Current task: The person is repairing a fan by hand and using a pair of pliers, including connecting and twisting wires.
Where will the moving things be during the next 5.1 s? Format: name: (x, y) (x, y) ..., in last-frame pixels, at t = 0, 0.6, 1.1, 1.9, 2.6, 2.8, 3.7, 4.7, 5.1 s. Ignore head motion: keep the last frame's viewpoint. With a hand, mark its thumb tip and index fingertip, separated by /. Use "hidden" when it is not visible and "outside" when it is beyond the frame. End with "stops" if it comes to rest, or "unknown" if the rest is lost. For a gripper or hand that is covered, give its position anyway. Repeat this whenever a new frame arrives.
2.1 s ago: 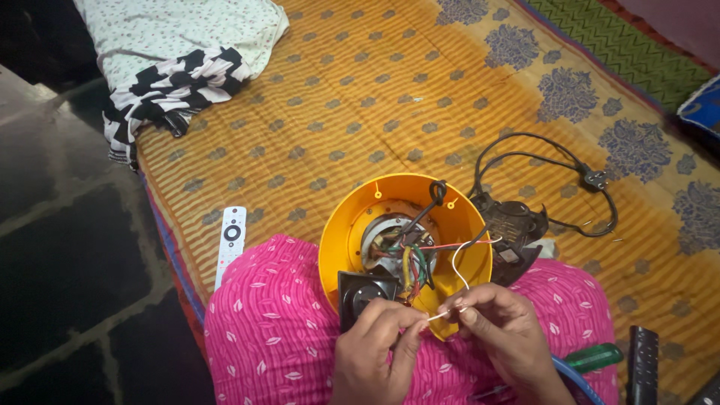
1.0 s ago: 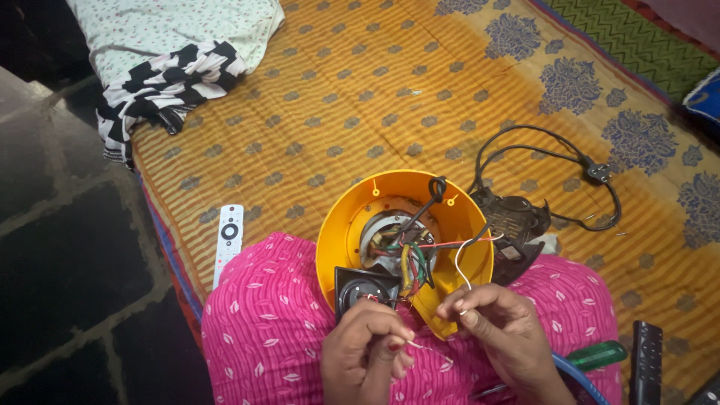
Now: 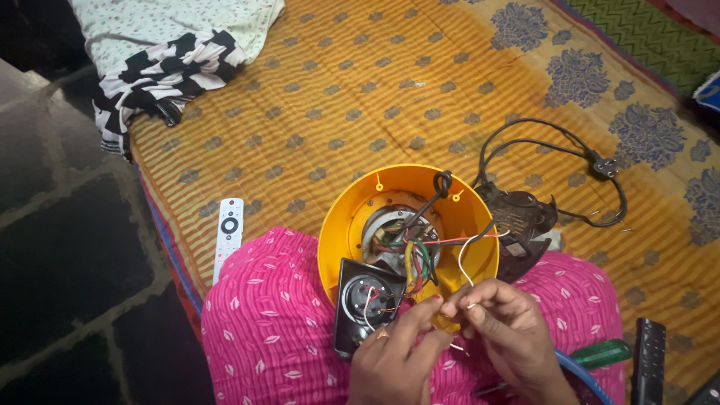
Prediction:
white power cord wire: (460, 263) (470, 268) (468, 268) (464, 269) (462, 280) stops
white switch wire: (370, 325) (369, 321) (371, 321) (369, 321) (444, 340) (449, 341) (450, 353) stops
left hand: (440, 349)/(442, 337) (429, 340)/(437, 326) (426, 339)/(438, 325) (428, 333)/(434, 330) (431, 341)/(430, 334) (439, 348)/(437, 337) (427, 357)/(444, 348) (444, 359)/(441, 345) (447, 359)/(451, 346)
right hand: (474, 309)/(467, 304) (469, 327)/(466, 319) (464, 324)/(460, 317) (462, 321)/(462, 292) (463, 346)/(464, 339) (468, 347)/(468, 340) (476, 356)/(479, 351) (486, 350)/(509, 307) (485, 359)/(525, 318)

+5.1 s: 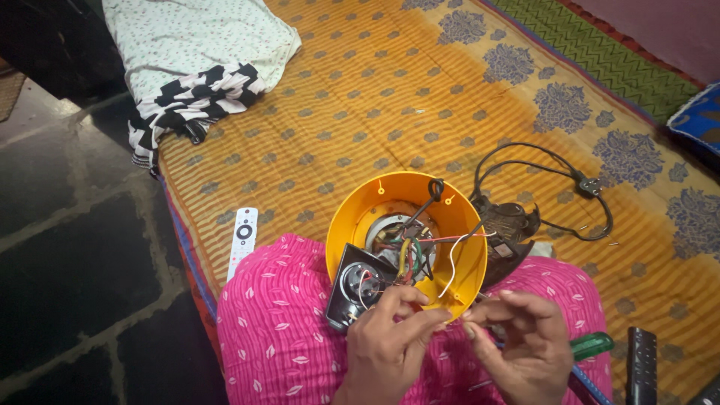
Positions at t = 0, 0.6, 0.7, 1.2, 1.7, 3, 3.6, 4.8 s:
white switch wire: (443, 323) (402, 319) (401, 319) (368, 309) (428, 309) (418, 308) (390, 312) (389, 305)
left hand: (438, 326)/(441, 314) (436, 328)/(436, 317) (434, 327)/(434, 316) (432, 323)/(431, 315) (422, 316)/(424, 300) (410, 311)/(411, 303) (388, 316)/(386, 314) (387, 310)/(399, 288)
right hand: (473, 333)/(507, 294) (458, 336)/(492, 300) (460, 335)/(490, 297) (448, 305)/(446, 285) (451, 301)/(452, 291) (443, 301)/(445, 293) (440, 302)/(442, 298) (440, 302)/(443, 303)

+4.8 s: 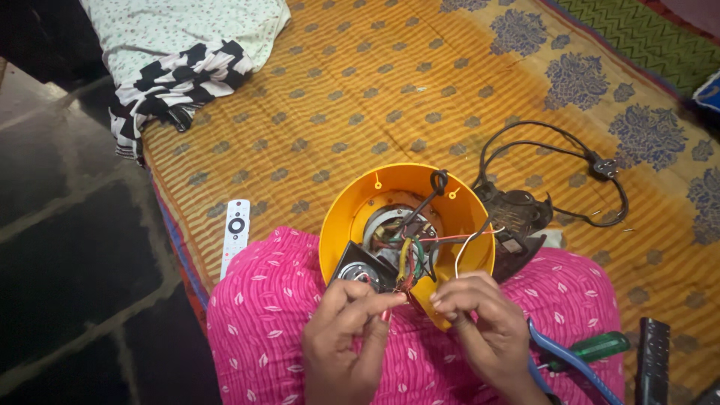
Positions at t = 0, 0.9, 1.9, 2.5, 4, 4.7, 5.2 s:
white switch wire: (385, 315) (401, 290) (381, 304) (380, 301) (415, 286) (382, 303) (417, 285)
left hand: (384, 319)/(396, 297) (400, 292)/(399, 285) (406, 287)/(405, 281) (406, 286)/(403, 281) (409, 284)/(407, 282) stops
right hand: (442, 306)/(444, 308) (436, 301)/(438, 295) (434, 294)/(459, 292) (428, 293)/(454, 294) (438, 295)/(458, 294) (434, 293)/(460, 295) (432, 293)/(458, 295)

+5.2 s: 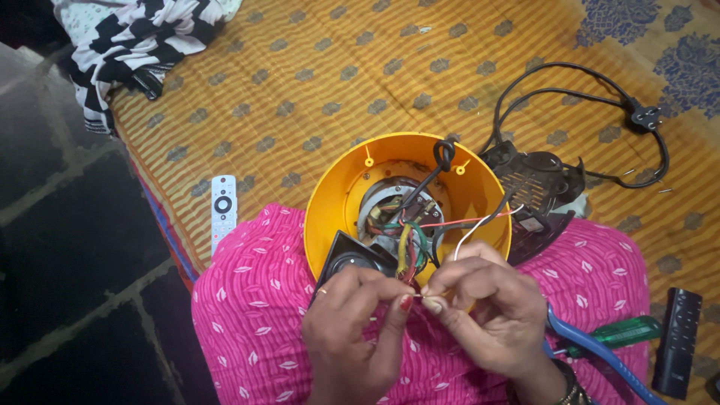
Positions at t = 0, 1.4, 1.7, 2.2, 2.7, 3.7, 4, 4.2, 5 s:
white power cord wire: (459, 246) (457, 245) (454, 246) (458, 255) (459, 260) (445, 222) (438, 226) stops
white switch wire: (413, 296) (410, 295) (414, 301) (414, 305) (340, 297) (375, 305) (381, 304) (334, 282) (331, 276)
black rotary switch panel: (350, 270) (350, 270) (350, 270) (350, 270) (350, 270) (330, 246) (336, 249) (331, 276) (326, 283)
left hand: (405, 294)/(403, 291) (404, 291)/(399, 290) (406, 300)/(407, 294) (414, 309)/(408, 298) (420, 319)/(419, 311) (425, 318)/(413, 264) (427, 300)/(431, 261) (447, 329)/(439, 279) (424, 282)/(419, 282)
right hand: (432, 300)/(463, 305) (434, 300)/(463, 305) (427, 302)/(459, 312) (436, 310)/(433, 297) (435, 309)/(442, 304) (449, 246)/(453, 236) (462, 247)/(457, 224) (465, 254)/(464, 238) (462, 258)/(469, 239)

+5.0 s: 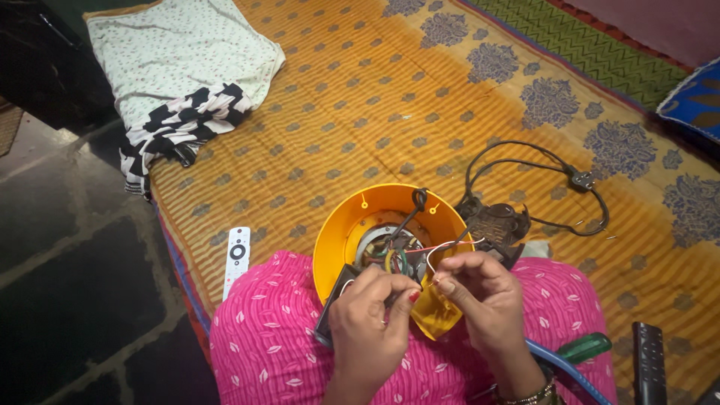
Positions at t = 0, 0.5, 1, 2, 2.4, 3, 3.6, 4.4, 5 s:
white switch wire: (347, 286) (348, 288) (346, 291) (391, 360) (390, 365) (407, 324) (414, 322) (397, 321) (348, 294)
black rotary switch panel: (340, 299) (340, 301) (341, 306) (326, 305) stops
left hand: (415, 289)/(411, 289) (425, 294)/(421, 288) (418, 296)/(419, 294) (400, 280)/(396, 280) (399, 279)/(395, 280) (403, 285)/(399, 284) (405, 294)/(401, 290) (425, 318)/(417, 300) (420, 309)/(412, 309)
right hand: (445, 282)/(450, 266) (436, 289)/(458, 276) (432, 284)/(463, 288) (412, 345)/(401, 342) (405, 352)/(399, 346) (431, 323)/(428, 307) (444, 309)/(442, 289) (440, 315)/(449, 295) (439, 319)/(441, 310)

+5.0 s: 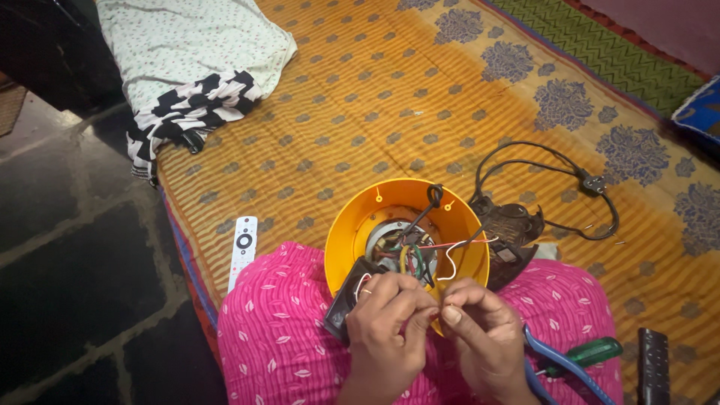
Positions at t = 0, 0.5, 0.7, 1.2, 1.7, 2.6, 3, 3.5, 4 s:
right hand: (450, 314)/(453, 306) (457, 305)/(461, 298) (466, 304)/(472, 287) (453, 302)/(462, 274) (452, 297)/(453, 286) (459, 301)/(461, 284) (462, 303)/(458, 294) stops

